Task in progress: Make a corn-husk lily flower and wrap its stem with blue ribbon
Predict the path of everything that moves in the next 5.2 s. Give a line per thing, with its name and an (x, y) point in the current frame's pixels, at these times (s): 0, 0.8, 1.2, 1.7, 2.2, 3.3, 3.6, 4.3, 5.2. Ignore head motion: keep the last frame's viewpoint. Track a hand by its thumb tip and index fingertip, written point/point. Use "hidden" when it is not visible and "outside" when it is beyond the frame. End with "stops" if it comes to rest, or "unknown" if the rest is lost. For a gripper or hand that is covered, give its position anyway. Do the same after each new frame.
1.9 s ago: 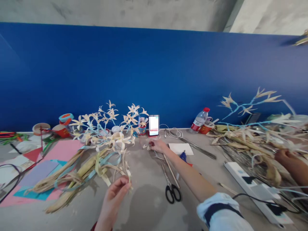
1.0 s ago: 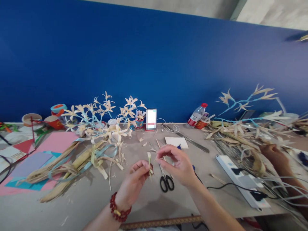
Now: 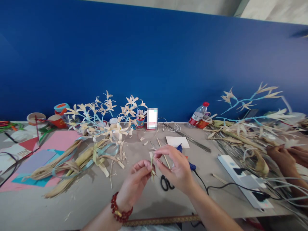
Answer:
corn-husk lily flower: (152, 163) (152, 164) (152, 164) (152, 166) (152, 166) (152, 170) (152, 171) (150, 171) (143, 159)
corn-husk petal: (155, 159) (155, 161) (155, 161) (157, 164) (157, 167) (158, 173) (158, 176) (155, 176) (147, 159)
left hand: (152, 165)/(151, 170) (152, 166)/(151, 171) (151, 167)/(151, 172) (151, 169)/(150, 173) (152, 170)/(150, 174) (150, 172)/(150, 175) (150, 172)/(151, 175) (147, 173)/(148, 176) (142, 162)/(140, 164)
right hand: (159, 158)/(155, 156) (158, 160)/(154, 158) (158, 160)/(153, 159) (159, 163)/(157, 164) (158, 164)/(156, 166) (161, 169)/(156, 164) (158, 169)/(154, 166) (158, 162)/(156, 161) (184, 160)/(182, 154)

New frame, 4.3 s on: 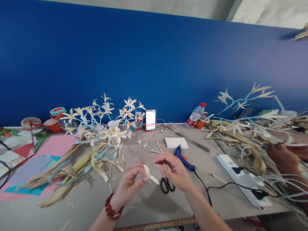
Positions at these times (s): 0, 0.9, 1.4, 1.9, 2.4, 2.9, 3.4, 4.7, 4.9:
corn-husk lily flower: (149, 175) (142, 162) (144, 158) (145, 159) (145, 159) (145, 160) (145, 159) (134, 161) (137, 163)
blue hot glue gun: (182, 157) (180, 156) (197, 154) (170, 183) (167, 183) (168, 183) (168, 183) (177, 153) (177, 154)
corn-husk petal: (154, 180) (147, 162) (148, 156) (150, 156) (150, 157) (150, 157) (149, 157) (139, 158) (141, 160)
left hand: (147, 177)/(148, 180) (141, 166)/(140, 168) (143, 163)/(142, 166) (144, 164)/(143, 167) (143, 165)/(143, 169) (142, 165)/(143, 169) (143, 165)/(143, 169) (134, 166)/(132, 169) (136, 169)/(134, 172)
right hand: (158, 165)/(155, 164) (183, 161)/(181, 155) (192, 160)/(189, 155) (168, 189)/(164, 181) (167, 188)/(165, 184) (169, 188)/(165, 183) (168, 189)/(166, 186) (181, 155)/(177, 150) (149, 144)/(149, 143)

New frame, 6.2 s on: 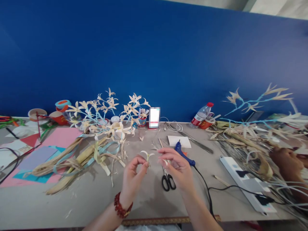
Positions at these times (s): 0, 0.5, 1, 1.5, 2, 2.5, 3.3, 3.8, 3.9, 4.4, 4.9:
corn-husk lily flower: (147, 157) (149, 159) (149, 158) (150, 159) (151, 159) (151, 159) (150, 160) (150, 170) (149, 171) (147, 165) (149, 165)
corn-husk petal: (165, 162) (156, 161) (154, 160) (153, 162) (154, 160) (155, 160) (160, 161) (160, 173) (159, 174) (157, 168) (160, 170)
left hand: (147, 162)/(147, 166) (149, 163)/(149, 168) (149, 163)/(149, 168) (149, 163)/(149, 168) (149, 165)/(149, 169) (149, 164)/(150, 169) (149, 165)/(148, 169) (148, 170)/(149, 175) (148, 170)/(149, 174) (149, 166)/(151, 164) (149, 170)/(152, 169)
right hand: (162, 160)/(160, 160) (156, 158)/(152, 159) (156, 158)/(152, 157) (156, 159)/(151, 158) (157, 159)/(153, 155) (157, 159)/(153, 155) (164, 160)/(160, 153) (177, 158)/(173, 164) (184, 156)/(182, 162) (161, 172)/(156, 167) (151, 175)/(149, 176)

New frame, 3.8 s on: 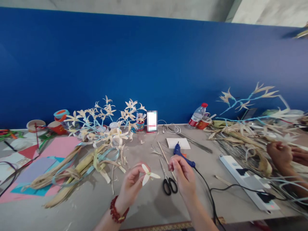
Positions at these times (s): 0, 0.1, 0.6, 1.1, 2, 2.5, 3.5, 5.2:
corn-husk lily flower: (149, 175) (148, 175) (146, 169) (147, 169) (144, 169) (143, 172) (147, 161) (147, 164)
blue hot glue gun: (180, 154) (180, 154) (180, 154) (180, 154) (180, 154) (180, 155) (194, 163) hidden
corn-husk petal: (155, 176) (154, 177) (151, 171) (153, 171) hidden hidden hidden hidden
left hand: (147, 174)/(148, 179) (147, 175)/(148, 179) (147, 171)/(149, 168) (148, 174)/(151, 173) (147, 174)/(149, 172) (142, 175)/(141, 178) (148, 167)/(149, 172) (148, 171)/(147, 171)
right hand: (174, 160)/(171, 167) (182, 158)/(179, 164) (159, 175)/(154, 171) (149, 180)/(148, 181) (149, 183)/(147, 182) (183, 163)/(180, 157) (189, 169)/(183, 167) unknown

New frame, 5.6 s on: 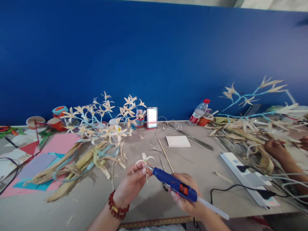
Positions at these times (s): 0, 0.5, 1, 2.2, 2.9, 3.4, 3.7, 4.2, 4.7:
corn-husk lily flower: (145, 161) (143, 158) (135, 161) (138, 161) (145, 162) (146, 159) (148, 162) (148, 164) (148, 165)
blue hot glue gun: (175, 184) (182, 174) (179, 151) (180, 156) stops
corn-husk petal: (142, 137) (142, 137) (142, 137) (156, 148) (159, 162) (157, 169) (158, 164) (153, 165) (153, 167)
left hand: (147, 168)/(146, 168) (145, 165)/(144, 171) (136, 167)/(136, 169) (140, 167)/(141, 174) (147, 168)/(148, 171) (147, 167)/(149, 167) (149, 168)/(151, 169) (150, 169)/(151, 174) (150, 171)/(151, 176)
right hand: (171, 191)/(169, 187) (180, 180)/(175, 172) (183, 156)/(183, 151) (158, 149)/(157, 149) (161, 159)/(161, 159) (160, 166)/(157, 163) (161, 165)/(157, 164) (158, 165)/(151, 164) (157, 167)/(150, 166)

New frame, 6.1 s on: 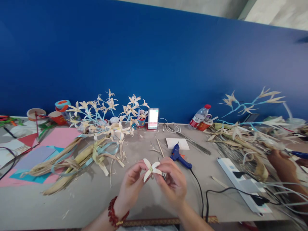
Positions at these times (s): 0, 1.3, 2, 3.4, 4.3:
corn-husk lily flower: (151, 169) (151, 168) (139, 164) (141, 163) (144, 156)
corn-husk petal: (157, 171) (156, 169) (144, 165) (145, 165) (150, 155)
left hand: (150, 172)/(149, 172) (148, 170)/(148, 173) (138, 168)/(137, 166) (140, 169)/(140, 169) (143, 162)/(142, 163)
right hand: (157, 171)/(155, 173) (161, 173)/(158, 172) (198, 160)/(194, 164) (182, 160)/(180, 152) unknown

